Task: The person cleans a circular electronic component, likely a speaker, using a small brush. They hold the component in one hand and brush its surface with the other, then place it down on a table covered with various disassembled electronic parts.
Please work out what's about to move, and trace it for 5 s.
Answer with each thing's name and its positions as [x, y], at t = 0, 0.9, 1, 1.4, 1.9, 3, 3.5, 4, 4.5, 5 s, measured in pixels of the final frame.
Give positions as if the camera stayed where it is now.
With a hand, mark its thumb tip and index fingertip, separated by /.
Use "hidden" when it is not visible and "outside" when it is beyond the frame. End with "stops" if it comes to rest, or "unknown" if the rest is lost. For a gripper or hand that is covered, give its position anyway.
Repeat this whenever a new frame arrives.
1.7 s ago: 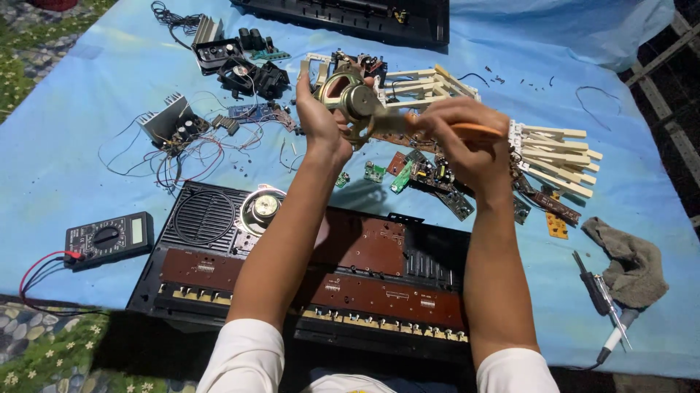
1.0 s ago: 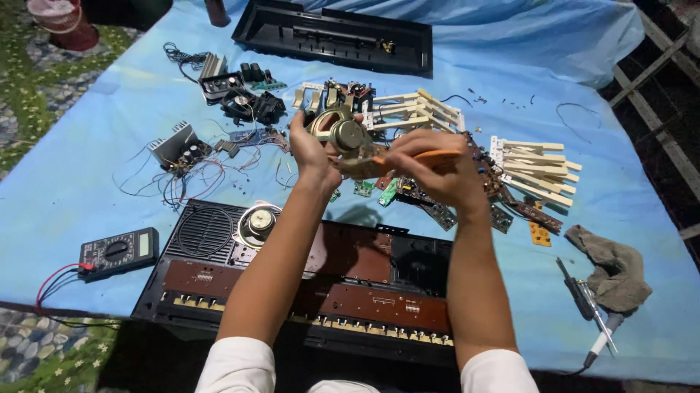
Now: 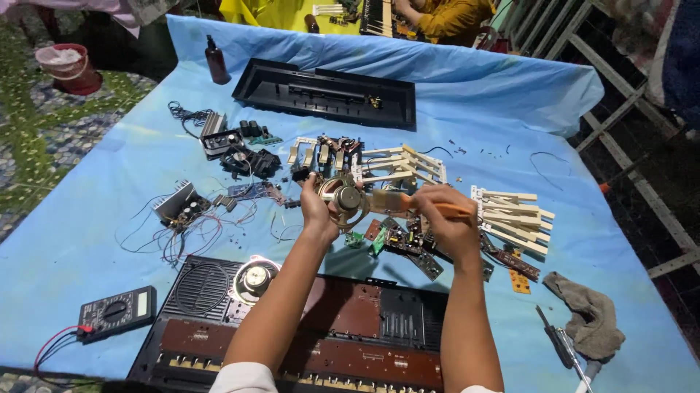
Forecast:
round metal speaker frame: [343, 201] [360, 206] [354, 208] [354, 212] [350, 210] [351, 208] [341, 206] [339, 214] stops
orange-handled paintbrush: [416, 204] [412, 208] [409, 207] [392, 214] [405, 206] [394, 210] [402, 199] [395, 214] [382, 222] [381, 214]
left hand: [311, 174]/[344, 178] [342, 174]/[371, 181] [333, 183]/[361, 186] [327, 188]/[353, 193] [323, 189]/[350, 194] [323, 186]/[348, 189] [311, 181]/[340, 185] [313, 188]/[343, 191] [319, 195]/[346, 197] [310, 192]/[337, 194]
right hand: [413, 198]/[411, 206] [407, 202]/[402, 208] [401, 201]/[399, 206] [385, 210]/[384, 216] [398, 204]/[395, 209] [383, 205]/[383, 211] [400, 198]/[398, 202] [389, 213]/[386, 219] [370, 218]/[371, 226] [373, 209]/[372, 217]

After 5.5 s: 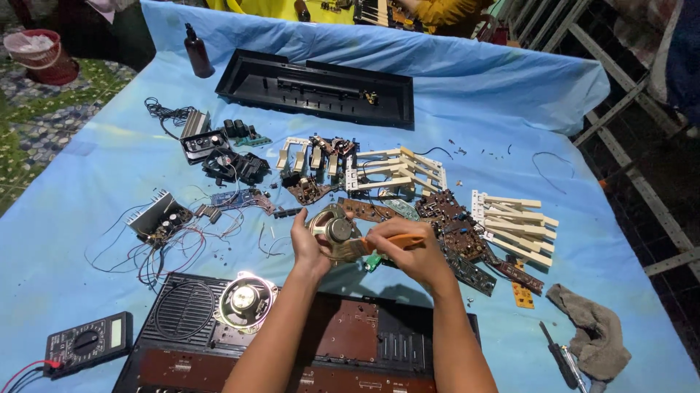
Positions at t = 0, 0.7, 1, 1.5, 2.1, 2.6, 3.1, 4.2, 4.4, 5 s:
orange-handled paintbrush: [377, 245] [366, 237] [362, 234] [365, 234] [412, 231] [410, 225] [409, 232] [409, 228] [387, 247] [414, 227]
right hand: [371, 235]/[368, 244] [339, 241]/[343, 216] [335, 244]/[350, 218] [339, 245]/[351, 219] [419, 211]/[399, 221] [410, 216]/[404, 226] [404, 217]/[396, 234] [401, 217]/[398, 233] [383, 235]/[378, 250] [406, 218]/[404, 234]

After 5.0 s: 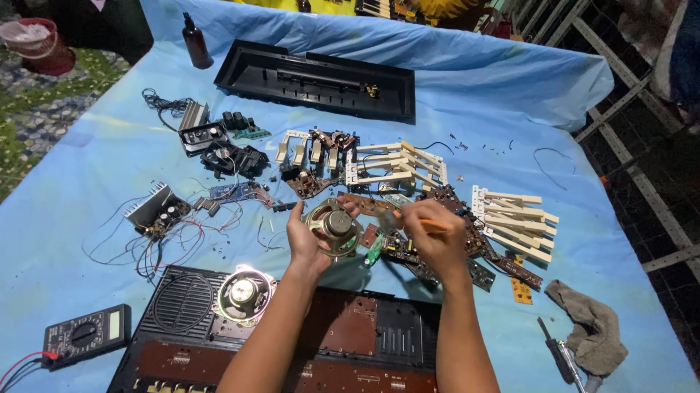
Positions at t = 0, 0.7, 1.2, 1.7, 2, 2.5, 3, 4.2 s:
round metal speaker frame: [332, 228] [332, 225] [338, 219] [348, 230] [342, 226] [335, 227] [329, 223] [346, 228]
orange-handled paintbrush: [413, 221] [391, 227] [362, 231] [373, 239] [379, 234] [392, 236] [406, 223] [372, 234]
left hand: [301, 201]/[343, 197] [299, 201]/[338, 194] [308, 198]/[343, 189] [330, 195]/[359, 206] [306, 192]/[349, 203] [295, 202]/[355, 201] [287, 203]/[333, 199] [322, 198]/[361, 203]
right hand: [406, 212]/[403, 228] [384, 211]/[375, 231] [329, 239]/[348, 207] [353, 250]/[346, 209] [350, 249]/[352, 206] [402, 209]/[386, 230] [422, 204]/[403, 224] [342, 237]/[356, 211]

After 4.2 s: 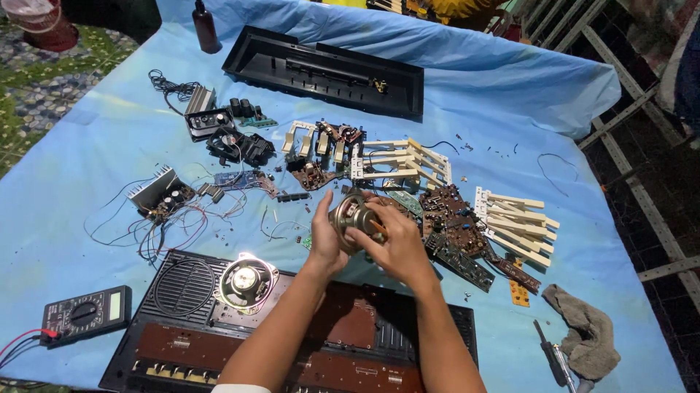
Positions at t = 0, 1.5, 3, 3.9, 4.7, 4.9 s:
round metal speaker frame: [353, 222] [352, 221] [365, 210] [360, 206] stops
orange-handled paintbrush: [380, 229] [443, 228] [463, 245] [438, 262] [438, 244] [463, 237]
left hand: [330, 191]/[368, 198] [317, 192]/[355, 196] [322, 166]/[382, 179] [316, 163]/[376, 175] stops
right hand: [350, 231]/[365, 206] [450, 224]/[452, 222] [441, 228]/[447, 235] [430, 251]/[429, 258] [428, 229]/[430, 237] [449, 218]/[444, 226]

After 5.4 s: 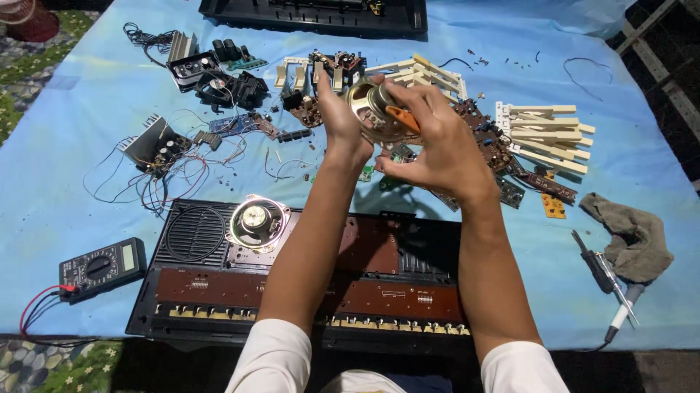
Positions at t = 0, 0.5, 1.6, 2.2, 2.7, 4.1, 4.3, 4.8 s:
round metal speaker frame: [375, 108] [398, 95] [377, 115] [375, 117] [363, 114] [356, 113] [362, 112] [365, 117]
orange-handled paintbrush: [405, 119] [462, 92] [450, 103] [415, 118] [417, 118] [455, 105] [424, 119] [422, 111]
left hand: [320, 68]/[380, 78] [336, 54]/[414, 46] [328, 78]/[372, 99] [331, 75]/[361, 110] [313, 75]/[352, 78] [313, 78]/[337, 80] [312, 72]/[356, 103] [316, 72]/[354, 111]
right hand: [385, 156]/[390, 84] [424, 84]/[413, 94] [447, 83]/[438, 94] [416, 105]/[407, 117] [416, 124]/[410, 129] [443, 87]/[438, 97] [421, 102]/[418, 114] [424, 94]/[416, 106]

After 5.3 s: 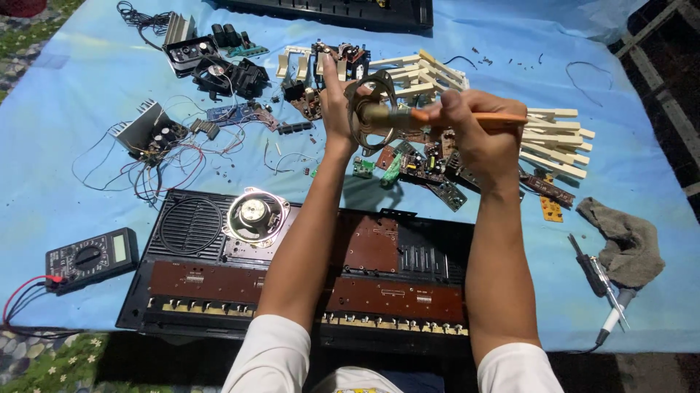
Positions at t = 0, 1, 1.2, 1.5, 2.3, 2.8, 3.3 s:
round metal speaker frame: [373, 111] [328, 97] [348, 115] [410, 137] [457, 160] [461, 159] [446, 157]
orange-handled paintbrush: [440, 117] [535, 209] stops
gray cloth rag: [625, 242] [618, 228] [617, 236] [672, 199] [467, 149] [483, 136] [472, 171]
left hand: [328, 62]/[360, 100] [297, 56]/[332, 65] [315, 69]/[328, 90] [373, 89]/[407, 111] [469, 137]/[464, 160] [440, 111]/[464, 154] [394, 101]/[435, 142]
right hand: [440, 100]/[433, 122] [609, 215]/[654, 209] [623, 245]/[653, 245] [698, 206]/outside [482, 143]/[476, 128] [503, 140]/[493, 128] [486, 175]/[494, 166]

